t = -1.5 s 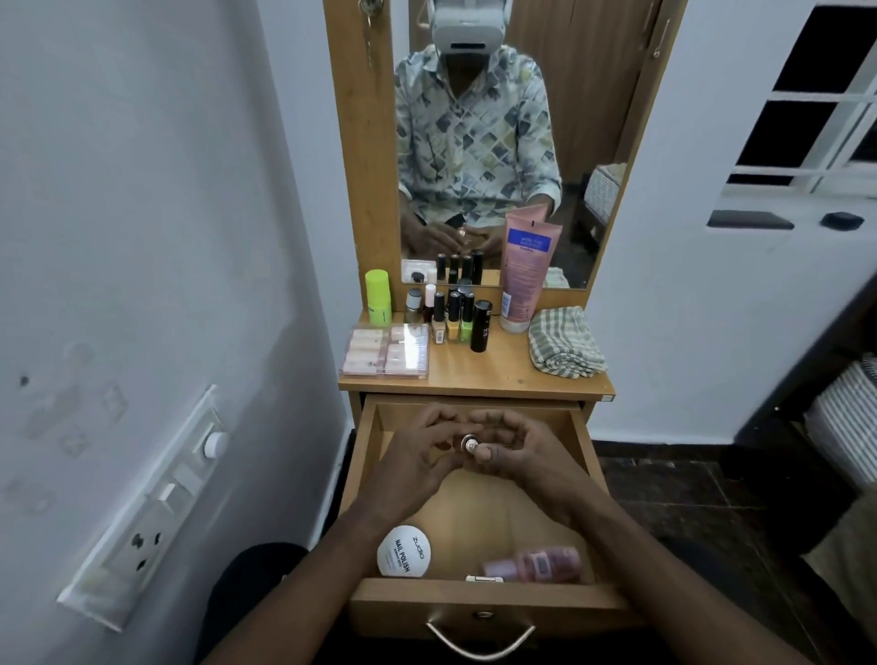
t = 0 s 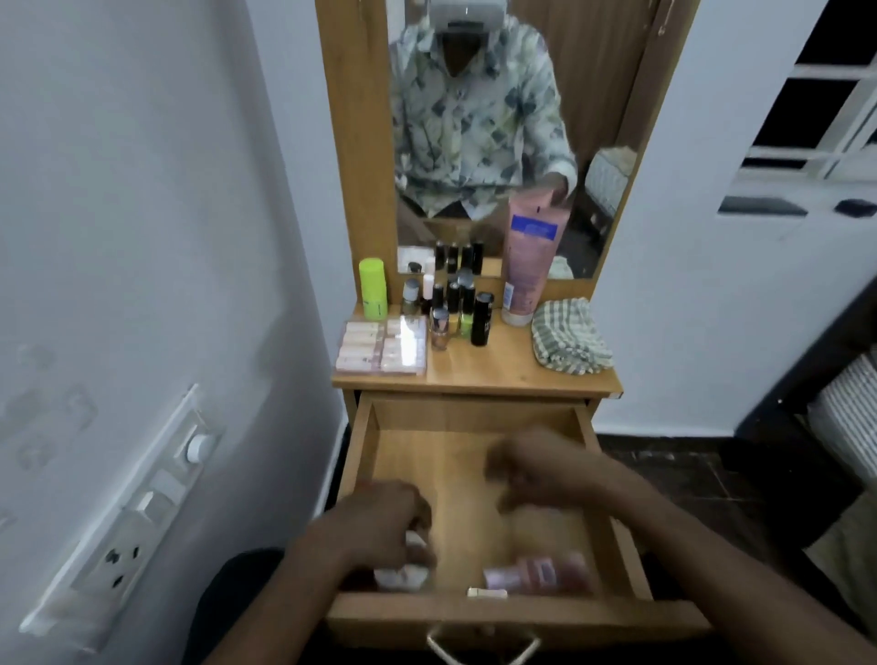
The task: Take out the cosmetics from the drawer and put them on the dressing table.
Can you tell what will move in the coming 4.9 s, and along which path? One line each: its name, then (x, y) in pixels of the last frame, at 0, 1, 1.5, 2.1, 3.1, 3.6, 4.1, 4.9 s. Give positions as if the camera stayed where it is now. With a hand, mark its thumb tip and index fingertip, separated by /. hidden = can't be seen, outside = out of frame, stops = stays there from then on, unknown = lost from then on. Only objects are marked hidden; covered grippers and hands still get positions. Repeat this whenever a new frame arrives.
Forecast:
round white jar: (401, 566) (447, 371) (475, 351) (473, 345) stops
small pink bottle with pale cap: (540, 573) (538, 449) (555, 433) (574, 423) (536, 341) (539, 335) (535, 344) (535, 344)
red and pink lip balm tube: hidden (370, 505) hidden hidden hidden hidden hidden (373, 553)
left hand: (431, 556)/(428, 529) (438, 365)/(423, 367) (460, 337)/(442, 339) (449, 346)/(438, 327) (418, 414)/(429, 381) (412, 413)/(428, 390) (401, 480)/(416, 470) (381, 519)/(391, 487)
right hand: (500, 490)/(489, 471) (524, 461)/(535, 450) (535, 447)/(544, 433) (567, 433)/(576, 417) (530, 355)/(542, 324) (534, 368)/(541, 340) (541, 387)/(545, 359) (512, 422)/(498, 408)

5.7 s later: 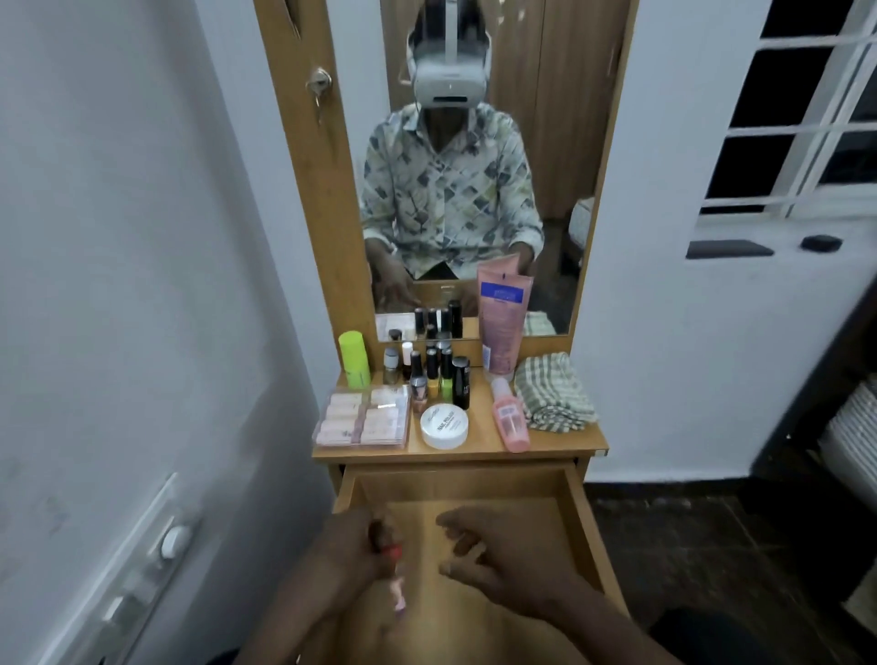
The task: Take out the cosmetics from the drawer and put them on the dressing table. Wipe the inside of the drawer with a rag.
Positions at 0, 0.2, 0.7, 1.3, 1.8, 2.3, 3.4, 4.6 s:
red and pink lip balm tube: (396, 577) (437, 516) (457, 497) (453, 503) (461, 494) (478, 391) stops
green and white checked rag: (554, 394) (554, 394) (554, 394) (554, 394) (554, 394) (554, 394) (552, 397) (503, 539)
left hand: (404, 549)/(402, 536) (434, 513)/(426, 484) (442, 513)/(430, 493) (443, 526)/(438, 503) (446, 541)/(434, 487) (447, 568)/(434, 526) (386, 496)/(403, 489) (317, 479)/(325, 486)
right hand: (443, 564)/(435, 521) (454, 537)/(452, 503) (470, 505)/(474, 479) (469, 513)/(470, 489) (477, 487)/(477, 466) (477, 387)/(481, 367) (571, 451)/(562, 400) (510, 569)/(507, 534)

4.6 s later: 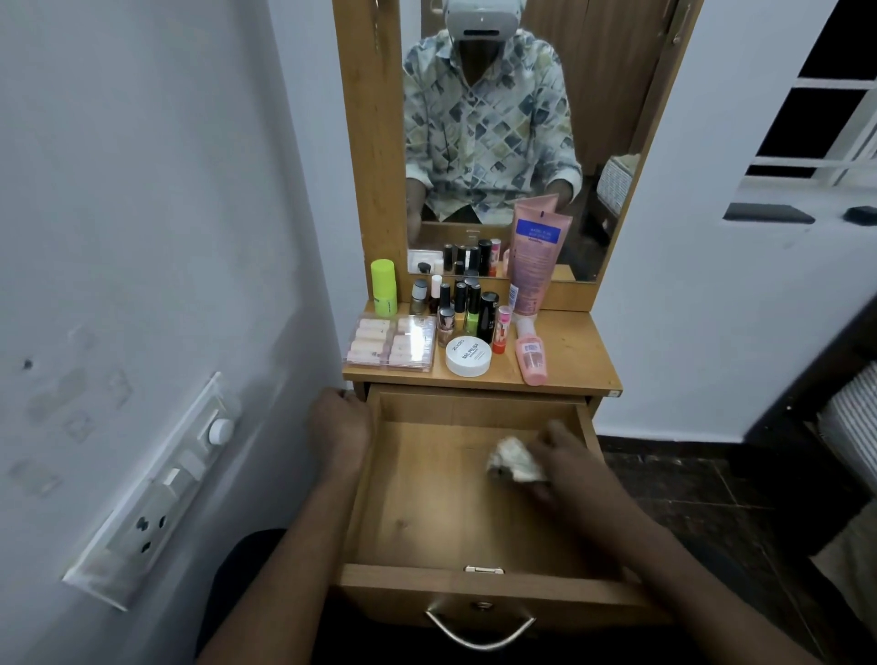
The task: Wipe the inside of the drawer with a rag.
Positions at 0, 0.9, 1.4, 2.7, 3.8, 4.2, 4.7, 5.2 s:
green and white checked rag: (515, 461) (506, 461) (512, 526) (427, 446) (395, 450) (387, 550) (394, 492) (393, 461)
left hand: (344, 396)/(349, 404) (364, 396)/(371, 416) (363, 394)/(370, 420) (357, 400)/(367, 414) (363, 400)/(374, 422) (363, 401)/(369, 428) stops
right hand: (518, 488)/(517, 460) (507, 477)/(497, 436) (517, 519)/(496, 498) (446, 461)/(437, 425) (397, 468)/(396, 426) (388, 563)/(374, 534) (396, 504)/(387, 478) (411, 498)/(390, 477)

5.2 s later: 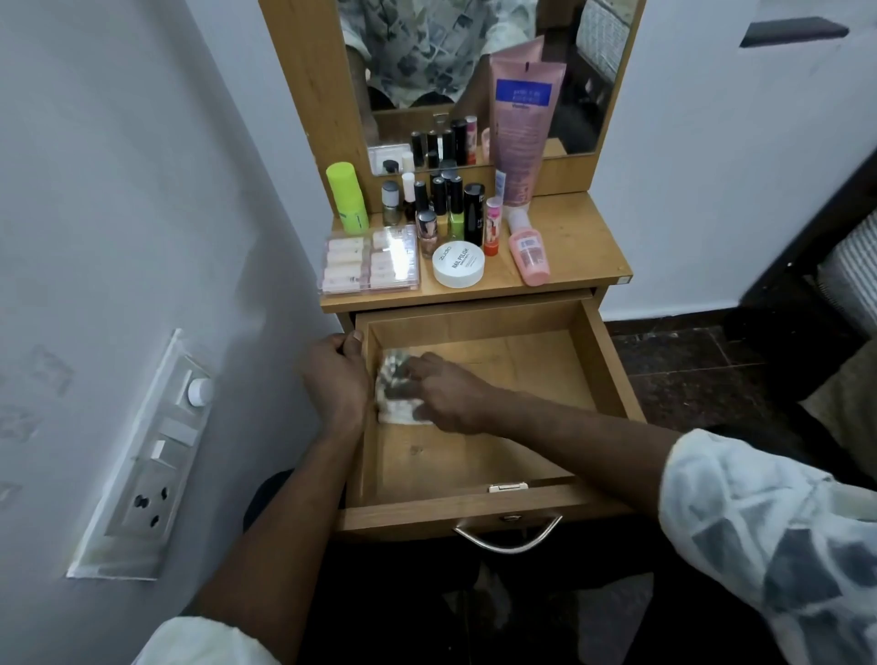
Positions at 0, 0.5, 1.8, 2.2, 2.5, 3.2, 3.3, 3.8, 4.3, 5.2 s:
green and white checked rag: (397, 389) (429, 413) (528, 384) (543, 444) (494, 371) (488, 459) (544, 417) (545, 440) (466, 419) (408, 439)
right hand: (423, 419)/(398, 403) (447, 421)/(421, 401) (535, 377)/(511, 362) (553, 436)/(526, 406) (507, 394)/(497, 342) (518, 459)/(484, 438) (545, 419)/(512, 377) (542, 417)/(508, 404) (488, 412)/(457, 411) (434, 449)/(397, 430)

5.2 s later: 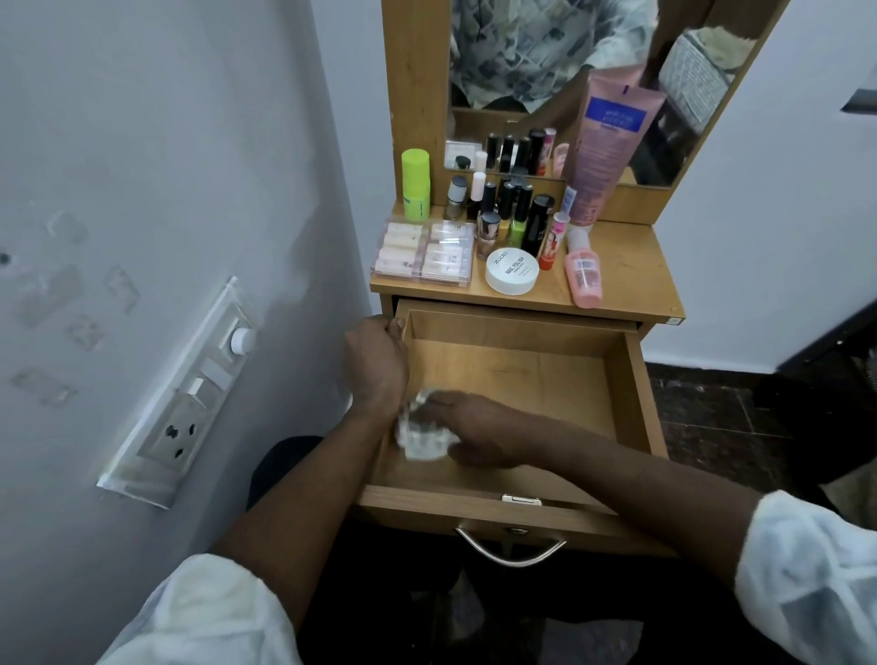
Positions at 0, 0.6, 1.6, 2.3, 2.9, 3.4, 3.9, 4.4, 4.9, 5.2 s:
green and white checked rag: (423, 431) (583, 484) (391, 466) (491, 471) (558, 445) (620, 448) (619, 451) (615, 435) (604, 369) (615, 454)
left hand: (393, 315)/(398, 335) (392, 316)/(396, 335) (391, 317)/(398, 344) (394, 316)/(397, 335) (391, 317)/(398, 335) (397, 320)/(402, 344) (392, 331)/(401, 346) stops
right hand: (446, 446)/(414, 419) (554, 465)/(544, 460) (399, 471)/(416, 458) (508, 484)/(482, 443) (559, 435)/(540, 429) (635, 473)/(594, 469) (634, 480)/(592, 481) (626, 460)/(598, 447) (605, 398)/(596, 384) (628, 483)/(609, 473)

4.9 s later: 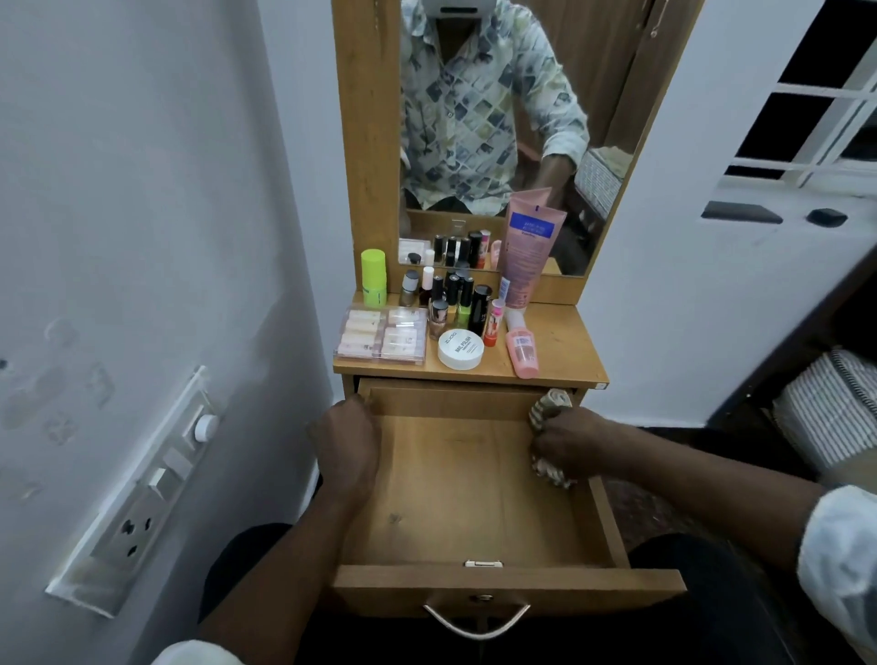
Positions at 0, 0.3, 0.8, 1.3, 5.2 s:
green and white checked rag: (551, 433) (568, 513) (516, 478) (521, 426) (401, 400)
right hand: (554, 461)/(546, 448) (581, 541)/(565, 534) (520, 461)/(500, 457) (526, 422)/(528, 411) (407, 400)/(402, 390)

